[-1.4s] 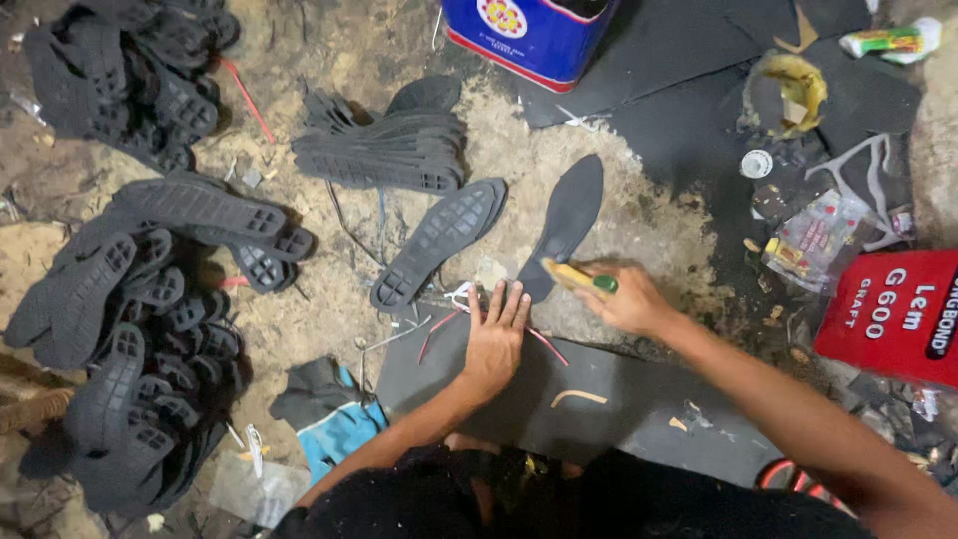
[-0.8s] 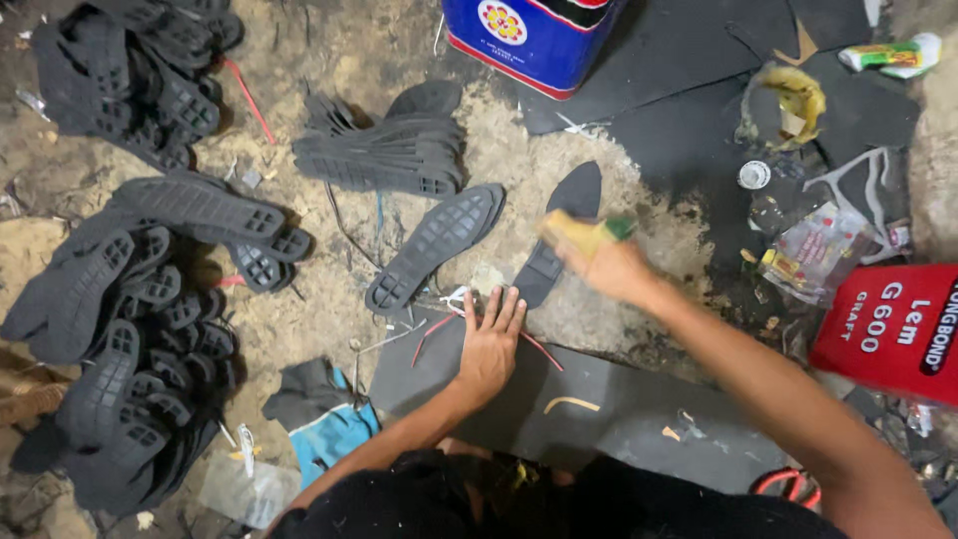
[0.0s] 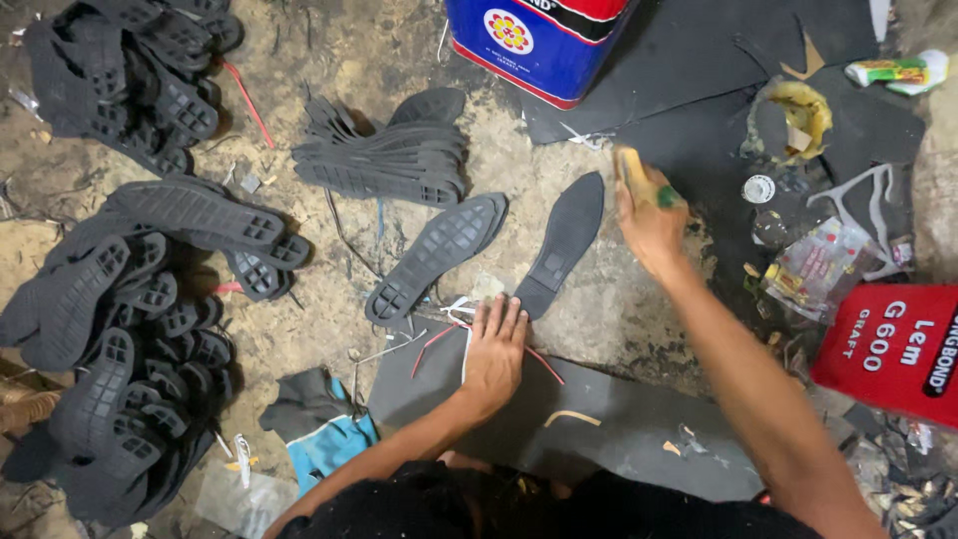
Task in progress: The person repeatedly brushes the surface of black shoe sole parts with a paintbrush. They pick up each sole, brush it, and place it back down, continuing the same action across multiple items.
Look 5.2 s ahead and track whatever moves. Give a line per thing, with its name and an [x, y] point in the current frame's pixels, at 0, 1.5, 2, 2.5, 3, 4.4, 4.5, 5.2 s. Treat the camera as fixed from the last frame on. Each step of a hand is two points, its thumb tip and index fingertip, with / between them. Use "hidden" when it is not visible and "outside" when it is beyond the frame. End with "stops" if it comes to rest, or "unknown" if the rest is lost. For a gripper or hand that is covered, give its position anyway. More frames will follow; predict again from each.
wooden paintbrush with green tip: [641, 180] [621, 268] [665, 264] [638, 197] [560, 234] [555, 264] [631, 195] [733, 238]
black shoe sole: [566, 243] [232, 191] stops
black shoe sole: [377, 178] [452, 233] [583, 241] [570, 251] [550, 269] [574, 242] [562, 257] [579, 245]
left hand: [518, 347]/[522, 309] [436, 286]/[414, 249] [564, 298]/[549, 260] [524, 354]/[531, 319] [526, 352]/[531, 317] [523, 355]/[527, 324] [525, 346]/[530, 320] [567, 258]/[552, 238]
right hand: [612, 193]/[623, 174] [614, 280]/[628, 262] [635, 268]/[654, 267] [611, 235]/[610, 218] [547, 243]/[550, 237] [586, 235]/[580, 234] [613, 218]/[637, 215] [710, 228]/[728, 221]

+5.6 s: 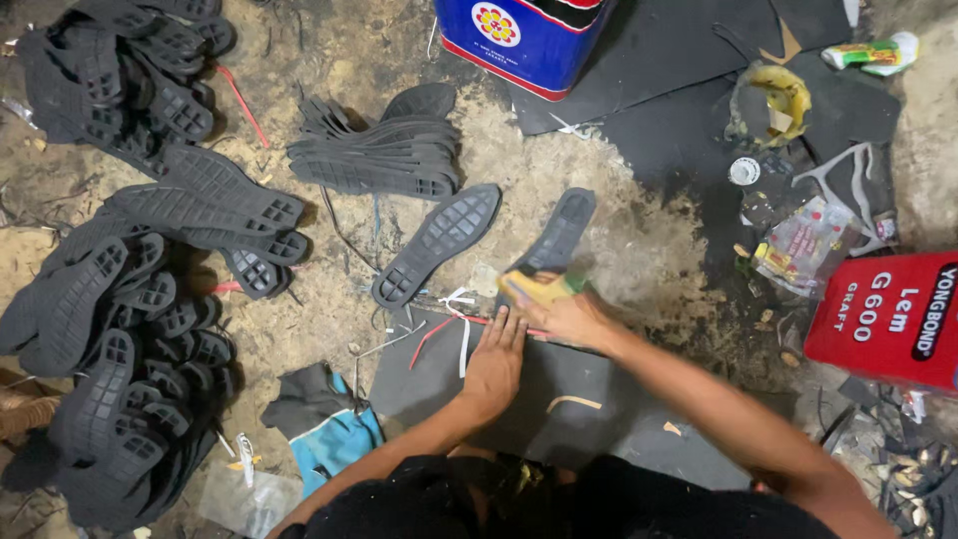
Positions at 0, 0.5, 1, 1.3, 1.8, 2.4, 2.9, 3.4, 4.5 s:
wooden paintbrush with green tip: [534, 289] [540, 269] [563, 249] [657, 192] [718, 204] [715, 199] [746, 197] [728, 199] [629, 222]
black shoe sole: [554, 244] [555, 244] [548, 257] [553, 250] [337, 119] [560, 266] [575, 274] [592, 283] [566, 243]
left hand: [513, 354]/[521, 313] [517, 355]/[521, 318] [520, 356]/[522, 319] [520, 313]/[510, 282] [337, 172]/[316, 147] [532, 326]/[549, 302] [114, 292]/[17, 291] [539, 328]/[560, 307] [541, 313]/[534, 265]
right hand: [571, 235]/[579, 221] [549, 265]/[539, 242] [555, 261]/[558, 241] [629, 183]/[648, 176] [691, 195]/[719, 187] [682, 196]/[722, 178] [717, 192]/[746, 179] [698, 196]/[731, 176] [599, 225]/[603, 220]

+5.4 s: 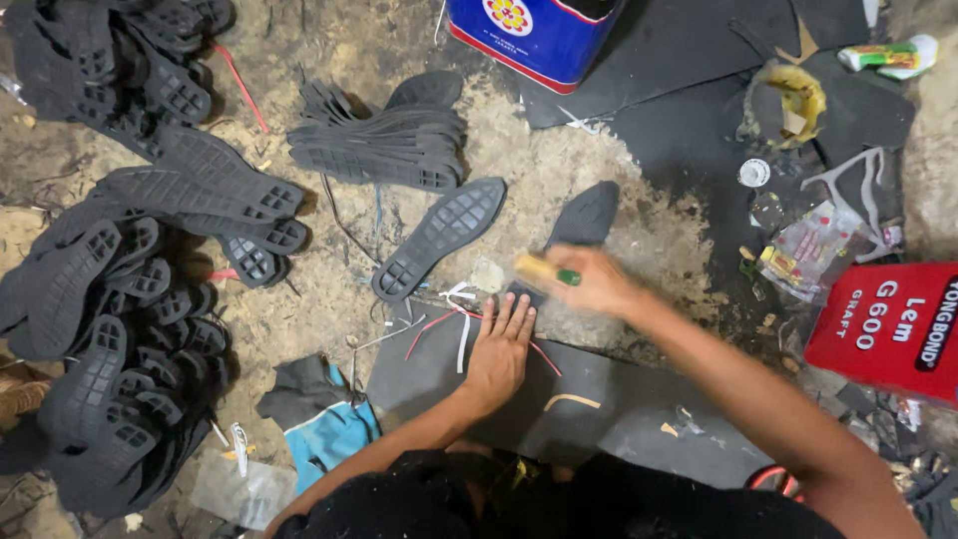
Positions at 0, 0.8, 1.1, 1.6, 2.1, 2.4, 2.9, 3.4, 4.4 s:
wooden paintbrush with green tip: [542, 271] [565, 223] [575, 288] [615, 206] [633, 177] [640, 166] [668, 203] [604, 183] [631, 223]
black shoe sole: [572, 235] [556, 256] [570, 243] [562, 252] [566, 245] [570, 240] [575, 231] [538, 248] [228, 139]
left hand: [521, 347]/[528, 307] [517, 343]/[523, 302] [513, 341]/[521, 302] [509, 345]/[519, 305] [508, 344]/[519, 305] [518, 335]/[518, 303] [531, 299]/[532, 270] [502, 303]/[492, 278] [262, 215]/[238, 194]
right hand: [560, 249]/[559, 234] [552, 236]/[563, 212] [571, 314]/[584, 304] [584, 237]/[594, 219] [612, 176]/[637, 181] [614, 189]/[630, 179] [645, 197]/[654, 190] [580, 206]/[587, 197] [609, 230]/[622, 230]

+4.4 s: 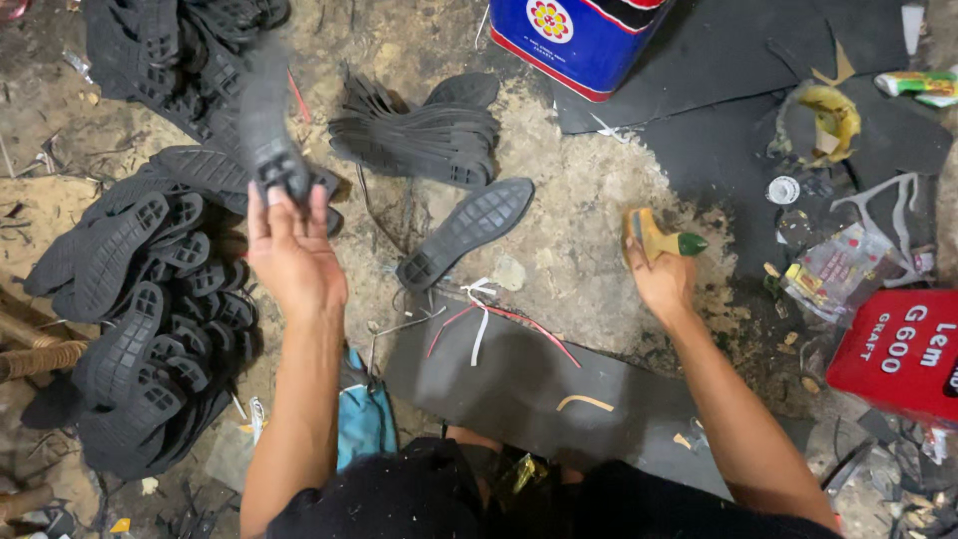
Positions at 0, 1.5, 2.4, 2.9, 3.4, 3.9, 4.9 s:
wooden paintbrush with green tip: [653, 237] [668, 191] [683, 189] [667, 181] [679, 197] [726, 268] [613, 218]
black shoe sole: [269, 127] [227, 153] stops
black shoe sole: [410, 159] [586, 254] [585, 254] [583, 254] [582, 257] [611, 248] [572, 258]
left hand: [296, 199]/[275, 178] [536, 360]/[541, 322] [534, 360]/[540, 322] [534, 361]/[539, 324] [538, 351]/[542, 318] [620, 252]/[610, 230] [526, 345]/[535, 307]
right hand: [630, 242]/[643, 243] [634, 221]/[641, 207] [654, 211]/[665, 209] [643, 208]/[652, 198] [651, 216]/[660, 219] [700, 255]/[717, 247] [592, 242]/[591, 231]

